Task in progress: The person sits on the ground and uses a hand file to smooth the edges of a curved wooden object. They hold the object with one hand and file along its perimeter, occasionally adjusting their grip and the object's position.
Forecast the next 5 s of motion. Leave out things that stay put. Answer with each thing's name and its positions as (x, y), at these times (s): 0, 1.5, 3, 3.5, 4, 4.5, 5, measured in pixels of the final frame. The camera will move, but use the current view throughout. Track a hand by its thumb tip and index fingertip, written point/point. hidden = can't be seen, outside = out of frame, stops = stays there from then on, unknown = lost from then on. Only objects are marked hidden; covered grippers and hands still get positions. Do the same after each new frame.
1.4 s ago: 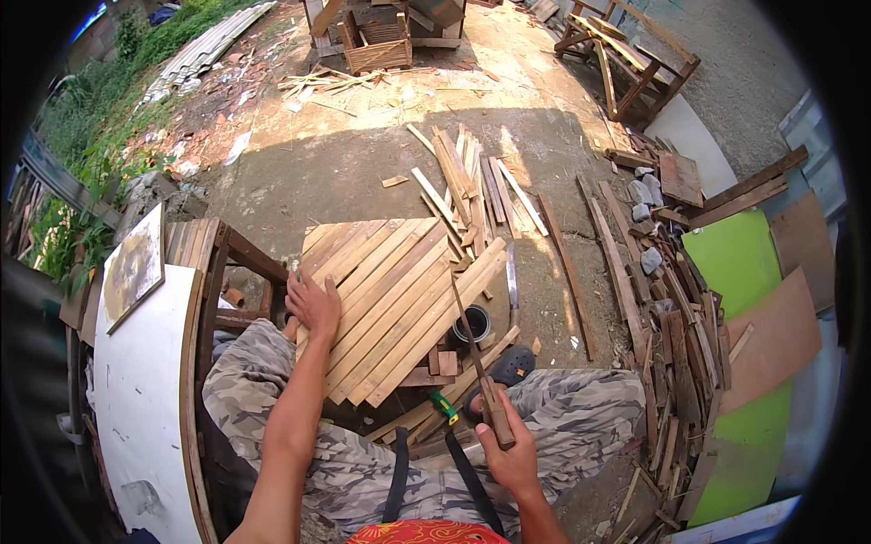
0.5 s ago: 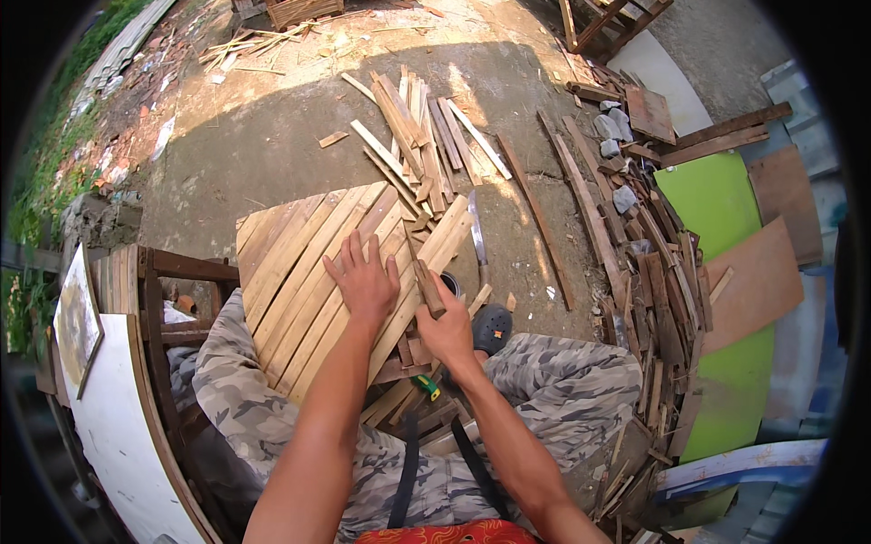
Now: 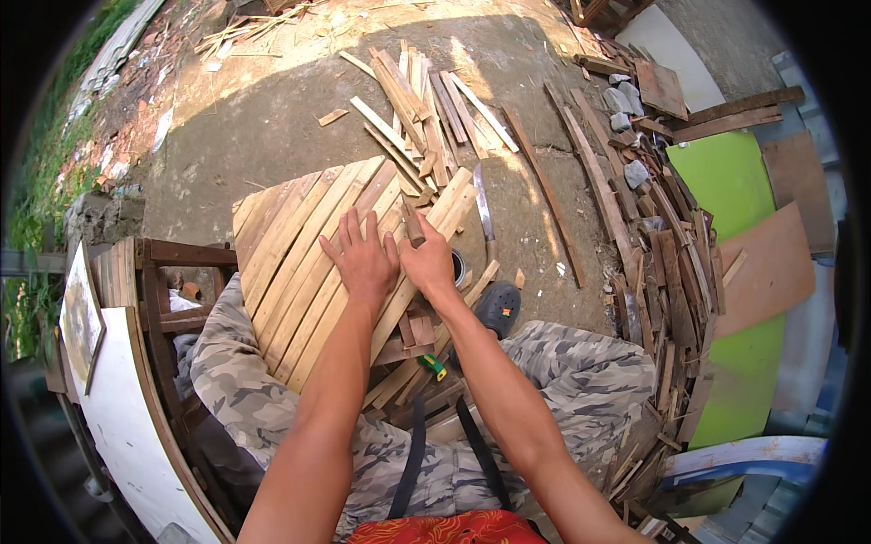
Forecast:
hand saw with wooden handle: (408, 215) (457, 363) (448, 338) (413, 213) (423, 246) (472, 362) (468, 358)
left hand: (386, 236)/(368, 212) (389, 243)/(373, 218) (382, 242)/(366, 221) (387, 236)/(372, 215) (388, 237)/(375, 216) (391, 236)/(378, 215) (401, 256)/(375, 223)
right hand: (406, 245)/(421, 216) (482, 454)/(492, 405) (456, 399)/(472, 352) (413, 250)/(424, 217) (426, 286)/(438, 245) (480, 445)/(504, 382) (473, 447)/(499, 384)

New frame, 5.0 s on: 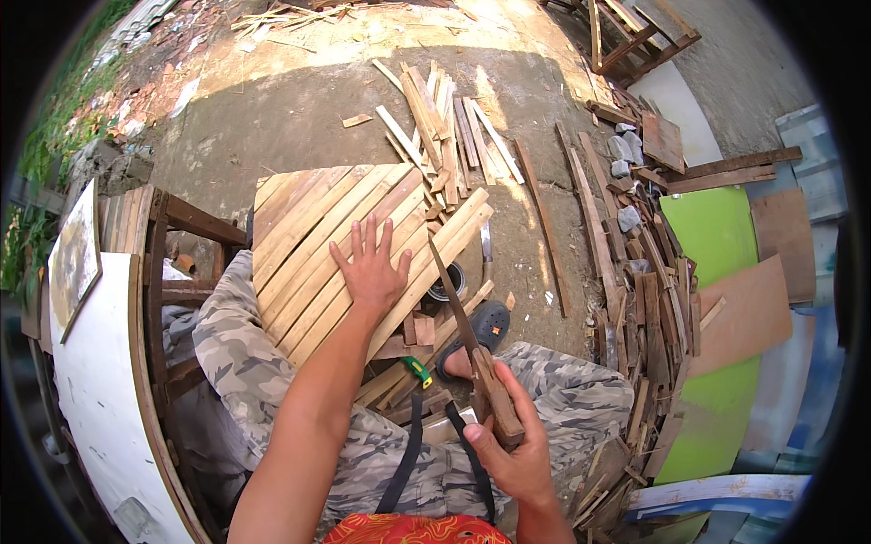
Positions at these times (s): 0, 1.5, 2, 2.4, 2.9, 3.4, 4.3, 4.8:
hand saw with wooden handle: (471, 340) (455, 272) (456, 271) (438, 265) (443, 268) (434, 273) (432, 260) (428, 249)
panel of diagonal wooden slats: (346, 258) (353, 269) (351, 271) (337, 278) (337, 273) (340, 275) (335, 266) (337, 267)
left hand: (406, 253)/(387, 220) (413, 267)/(395, 235) (287, 238)/(258, 248) (266, 266)/(245, 260) (413, 237)/(385, 216) (406, 239)/(388, 218) (392, 235)/(378, 213) (387, 234)/(375, 213)
right hand: (469, 424)/(495, 369) (445, 304)/(460, 265) (448, 302)/(461, 259) (433, 301)/(442, 254) (435, 298)/(447, 255) (433, 314)/(446, 271) (422, 297)/(441, 250) (419, 296)/(438, 249)

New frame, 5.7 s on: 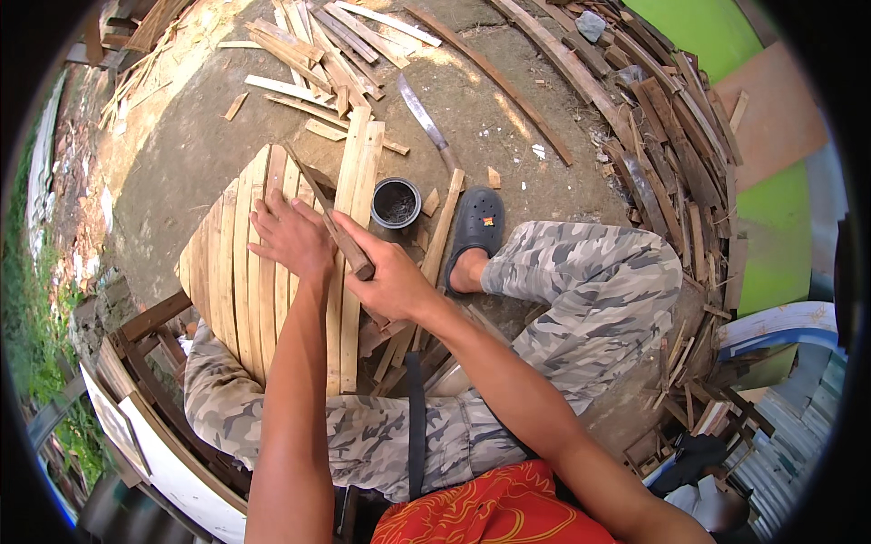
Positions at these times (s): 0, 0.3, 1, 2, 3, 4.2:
hand saw with wooden handle: (329, 218) (393, 304) (345, 214) (373, 223) (386, 241) (340, 203)
left hand: (296, 202)/(274, 190) (300, 201)/(276, 189) (309, 199)/(284, 188) (311, 194)/(289, 183) (312, 190)/(283, 169) unknown
right hand: (371, 301)/(352, 233) (434, 386)/(412, 312) (382, 281)/(375, 223) (411, 296)/(405, 240) (425, 308)/(435, 260) (376, 253)/(366, 208)

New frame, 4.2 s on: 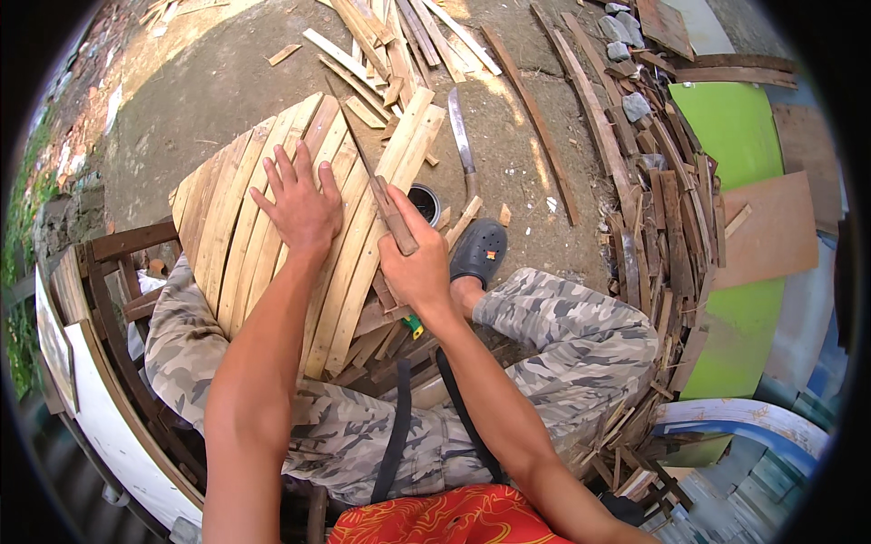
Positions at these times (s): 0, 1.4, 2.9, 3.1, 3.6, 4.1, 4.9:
hand saw with wooden handle: (380, 193) (413, 266) (430, 305) (374, 168) (395, 203) (416, 250) (401, 222)
panel of diagonal wooden slats: hidden (281, 220) (274, 225) (273, 232) stops
right hand: (399, 254)/(403, 208) (439, 335)/(442, 281) (462, 391)/(465, 335) (388, 223)/(390, 169) (415, 263)/(413, 210) (443, 313)/(445, 252) (422, 293)/(427, 244)

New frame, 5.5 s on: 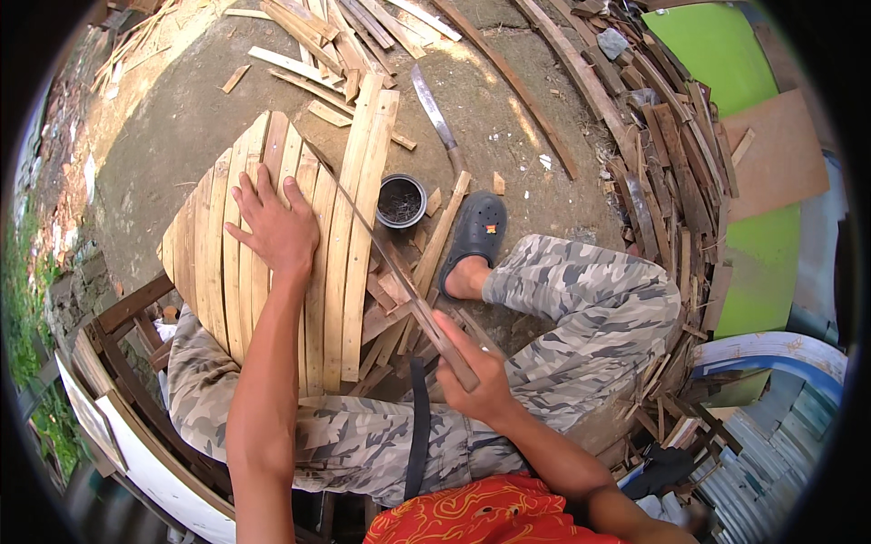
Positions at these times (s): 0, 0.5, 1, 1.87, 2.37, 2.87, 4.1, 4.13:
hand saw with wooden handle: (401, 279) (386, 247) (381, 210) (443, 310) (553, 296) (515, 275) (434, 318) (433, 324)
panel of diagonal wooden slats: (267, 249) (260, 252) (252, 260) (257, 259) (265, 256) (265, 256) (268, 271) (267, 272)
left hand: (289, 181)/(259, 167) (287, 178)/(257, 164) (293, 173)/(264, 162) (295, 168)/(265, 155) (452, 268)/(433, 226) (422, 306)/(416, 278) (309, 198)/(271, 185) (306, 193)/(266, 181)
right hand: (443, 363)/(438, 306) (431, 328)/(425, 275) (429, 287)/(419, 240) (498, 387)/(493, 335) (569, 382)/(583, 338) (546, 373)/(562, 321) (477, 422)/(491, 336) (475, 425)/(487, 338)

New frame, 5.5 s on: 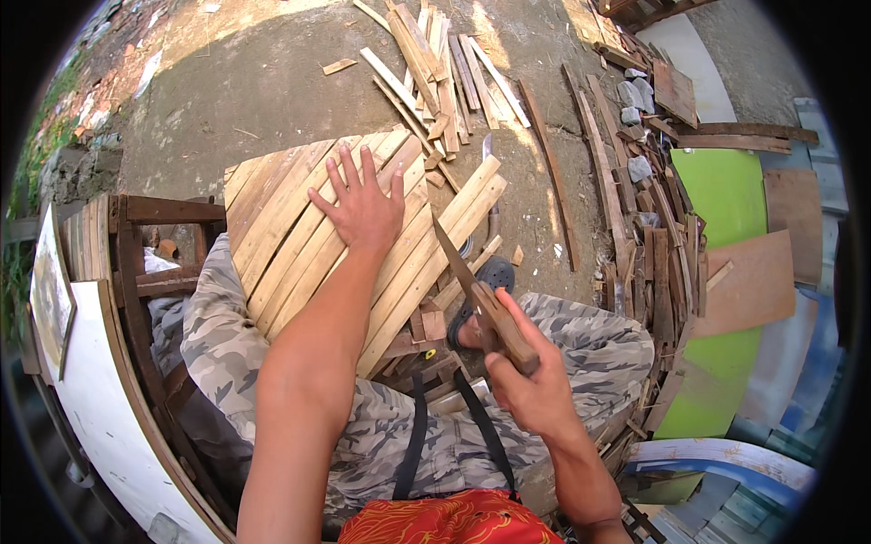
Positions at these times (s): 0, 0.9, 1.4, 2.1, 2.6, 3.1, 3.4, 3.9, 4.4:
hand saw with wooden handle: (476, 292) (443, 213) (456, 258) (445, 221) (459, 264) (491, 355) (444, 225) (444, 223) (477, 307)
right hand: (483, 342)/(492, 285) (441, 255)/(447, 220) (467, 306)/(474, 258) (445, 270)/(450, 230) (469, 322)/(474, 275) (496, 413)/(511, 345) (445, 266)/(454, 218) (443, 265)/(450, 229) (485, 365)/(492, 303)

